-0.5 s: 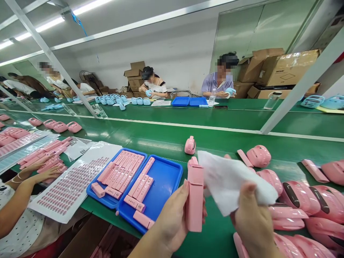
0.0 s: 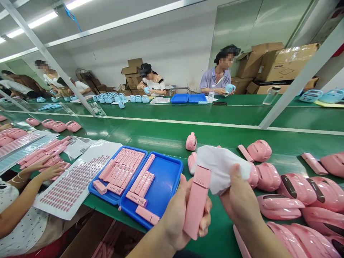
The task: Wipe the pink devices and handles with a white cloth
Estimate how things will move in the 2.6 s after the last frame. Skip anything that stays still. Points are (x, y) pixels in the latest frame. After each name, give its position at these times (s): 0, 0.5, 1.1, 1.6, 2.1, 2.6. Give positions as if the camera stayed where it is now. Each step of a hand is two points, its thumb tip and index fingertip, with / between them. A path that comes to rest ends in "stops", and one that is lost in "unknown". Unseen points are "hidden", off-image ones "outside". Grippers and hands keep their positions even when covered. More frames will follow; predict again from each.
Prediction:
white cloth: (221, 167) (218, 192) (207, 198) (223, 220) (232, 187) (197, 200)
pink stick-shaped microphone: (197, 201) (189, 202) (186, 185) (178, 181) (189, 195) hidden
left hand: (181, 172)/(206, 190) (176, 172)/(198, 212) (179, 170)/(190, 171) (174, 166)/(187, 181) (187, 182)/(197, 189) (166, 167)/(199, 187)
right hand: (228, 170)/(214, 155) (223, 181)/(213, 177) (190, 207)/(189, 182) (237, 202)/(233, 199) (231, 189)/(236, 169) outside/(173, 206)

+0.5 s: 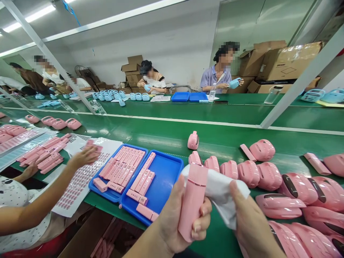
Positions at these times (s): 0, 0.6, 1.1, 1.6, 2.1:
white cloth: (221, 191) (210, 198) (225, 219) (236, 187) (200, 200)
pink stick-shaped microphone: (192, 201) (189, 184) (181, 180) (193, 194) hidden
left hand: (179, 171)/(202, 212) (182, 169)/(193, 170) (177, 165)/(190, 180) (190, 181)/(200, 189) (169, 166)/(202, 186)
right hand: (227, 180)/(216, 176) (193, 207)/(192, 181) (239, 201)/(235, 198) (236, 189)/(239, 168) outside/(176, 205)

